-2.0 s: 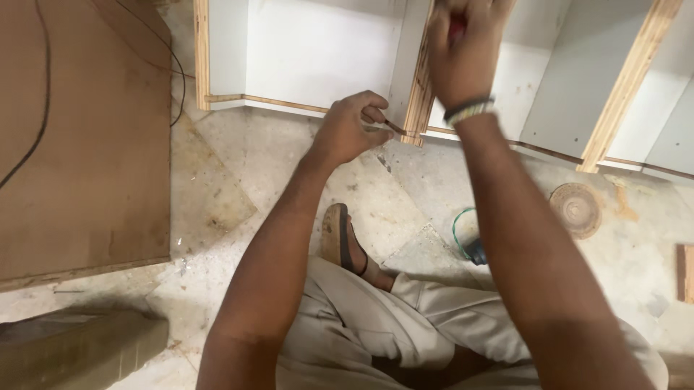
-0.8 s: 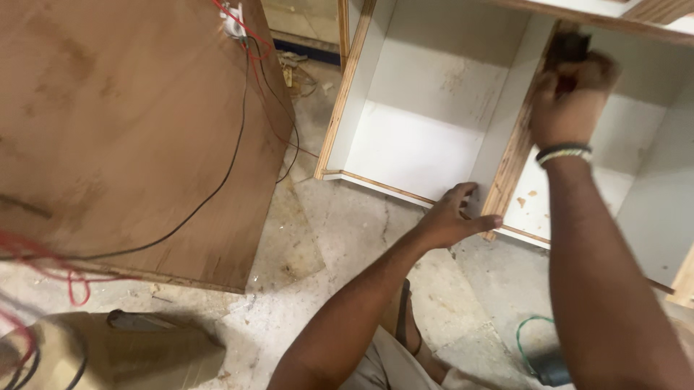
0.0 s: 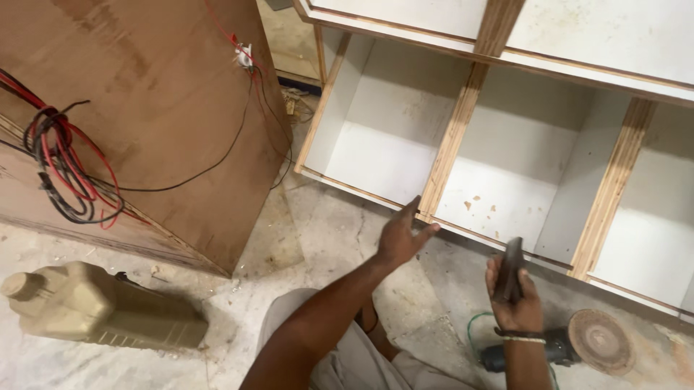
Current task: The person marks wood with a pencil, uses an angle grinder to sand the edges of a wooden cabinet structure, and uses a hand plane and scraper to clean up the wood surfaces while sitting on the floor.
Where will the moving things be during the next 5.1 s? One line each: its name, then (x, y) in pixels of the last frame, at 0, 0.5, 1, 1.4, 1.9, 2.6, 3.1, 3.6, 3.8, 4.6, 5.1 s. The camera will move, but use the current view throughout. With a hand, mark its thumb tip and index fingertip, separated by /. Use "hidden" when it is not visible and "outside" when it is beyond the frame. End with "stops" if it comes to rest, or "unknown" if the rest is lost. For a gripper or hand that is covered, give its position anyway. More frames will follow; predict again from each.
dark metal hand plane with red handle: (510, 271) (470, 271) (463, 281) (459, 283) (456, 289) (453, 292) (450, 294) (451, 297) (451, 297) (450, 299) (454, 295)
left hand: (439, 228)/(419, 194) (421, 221)/(411, 189) (420, 223)/(411, 192) (419, 222)/(410, 202) (416, 222)/(407, 202) (418, 222)/(407, 211) (423, 226)/(406, 215) (415, 206)/(407, 212) (406, 210)/(418, 218) (386, 206)/(413, 226) (399, 205)/(425, 219)
right hand: (524, 271)/(505, 258) (479, 270)/(471, 262) (469, 278)/(465, 273) (465, 280)/(461, 275) (461, 284)/(462, 282) (455, 287)/(458, 286) stops

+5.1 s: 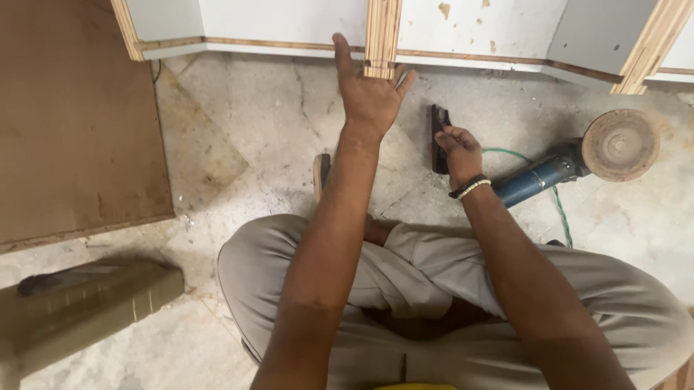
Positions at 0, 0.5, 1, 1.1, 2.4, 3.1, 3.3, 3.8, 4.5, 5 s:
dark metal hand plane with red handle: (440, 139) (440, 138) (439, 141) (439, 142) (424, 123) (374, 76) (375, 82) (377, 83) (385, 81) (368, 86)
left hand: (334, 45)/(381, 47) (334, 59)/(365, 63) (352, 65)/(373, 63) (353, 66)/(373, 63) (355, 100)/(351, 100) (316, 104)/(311, 108) (317, 105)/(310, 104) (320, 105)/(313, 99) (318, 105)/(311, 101) (330, 106)/(323, 91)
right hand: (440, 135)/(442, 131) (440, 136)/(443, 131) (439, 139)/(442, 133) (440, 139)/(443, 134) (447, 115)/(419, 122) (388, 80)/(383, 92) (388, 84)/(378, 93) (386, 84)/(377, 91) (391, 81)/(381, 90) (384, 84)/(383, 104)

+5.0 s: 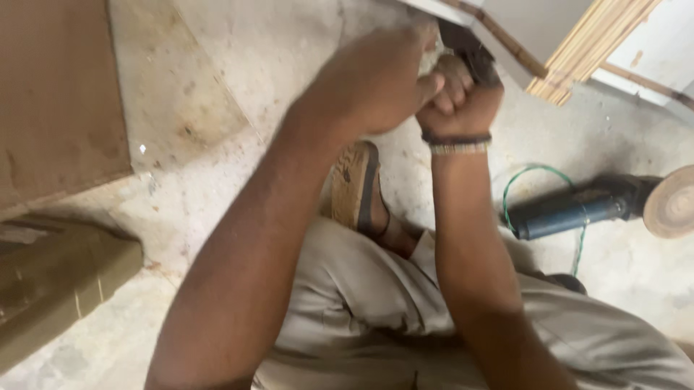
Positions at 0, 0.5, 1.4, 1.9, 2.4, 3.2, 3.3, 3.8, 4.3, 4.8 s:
dark metal hand plane with red handle: (466, 48) (473, 83) (464, 123) (460, 119) (457, 109) (469, 118) (469, 119) (458, 117) (462, 116) (484, 97)
left hand: (436, 82)/(421, 46) (448, 57)/(435, 34) (517, 68)/(498, 9) (538, 66)/outside (542, 41)/outside (537, 55)/(517, 5) (530, 53)/(516, 7) (498, 49)/(484, 19) (478, 52)/(461, 19) (429, 35)/(448, 57)
right hand: (488, 52)/(481, 84) (487, 87)/(466, 99) (472, 129)/(454, 141) (467, 114)/(452, 106) (463, 106)/(452, 106) (494, 123)/(460, 122) (493, 123)/(459, 122) (488, 119)/(449, 117) (478, 127)/(446, 118) (538, 114)/(473, 107)

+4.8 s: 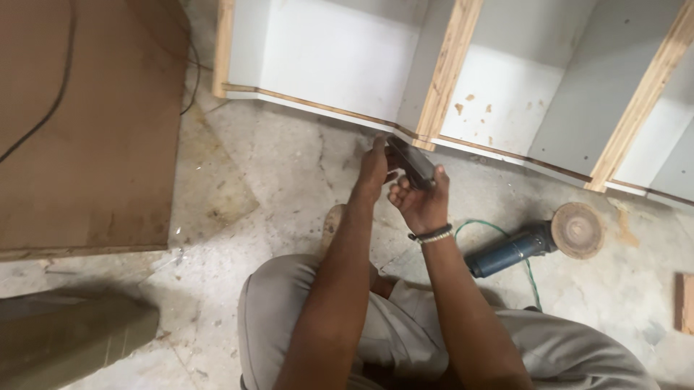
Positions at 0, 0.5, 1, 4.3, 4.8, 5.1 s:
dark metal hand plane with red handle: (411, 163) (431, 160) (418, 147) (396, 202) stops
left hand: (378, 139)/(394, 151) (425, 157)/(427, 156) (419, 149)/(404, 137) (355, 119)/(354, 111) (366, 117)/(365, 112) unknown
right hand: (446, 168)/(407, 171) (419, 170)/(415, 162) (403, 166)/(408, 154) (454, 192)/(446, 192) (450, 192)/(440, 193) (448, 192)/(439, 194)

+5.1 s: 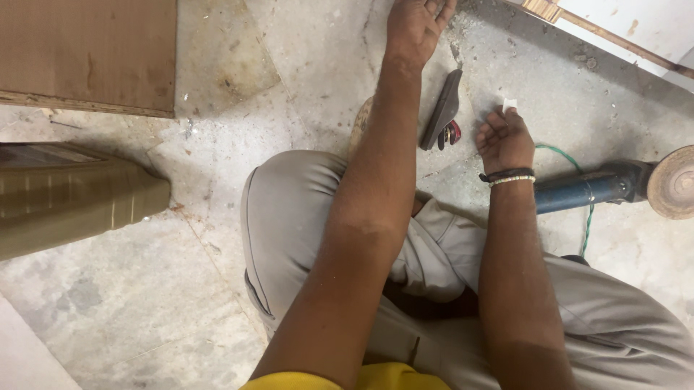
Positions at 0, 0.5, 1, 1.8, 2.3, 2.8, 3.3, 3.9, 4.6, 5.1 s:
small white tape scrap: (510, 105) (511, 106) (508, 105) (496, 109) (511, 114) (510, 115) (510, 117) (499, 122) stops
right hand: (513, 108)/(501, 109) (515, 110)/(500, 111) (512, 111)/(500, 109) (500, 115)/(497, 113) (514, 116)/(520, 104) (518, 115)/(516, 104) (530, 106)/(508, 109) (519, 106)/(495, 112) (510, 106)/(491, 111) (506, 107)/(491, 111)

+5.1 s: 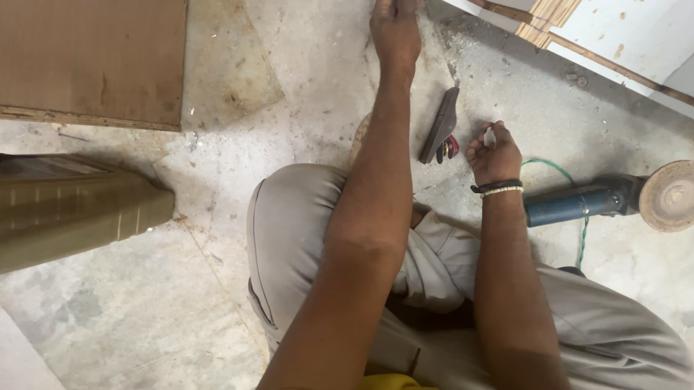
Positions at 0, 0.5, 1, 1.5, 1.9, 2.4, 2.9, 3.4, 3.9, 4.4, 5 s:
small white tape scrap: (489, 136) (489, 137) (487, 138) (484, 138) (485, 136) (495, 130) (492, 120) hidden hidden hidden hidden
small white tape scrap: hidden hidden hidden hidden outside (497, 77) hidden hidden hidden hidden hidden
left hand: outside/(413, 5) outside outside outside outside (480, 74)/(480, 69) (461, 47)/(457, 46) outside outside outside (405, 17)/(397, 22)
right hand: (501, 123)/(487, 127) (501, 124)/(487, 129) (496, 125)/(484, 128) (494, 126)/(483, 128) (492, 128)/(486, 127) (516, 121)/(500, 119) (502, 116)/(490, 116) (517, 118)/(496, 135) (511, 117)/(495, 132) (503, 116)/(490, 131) (494, 118)/(488, 120)

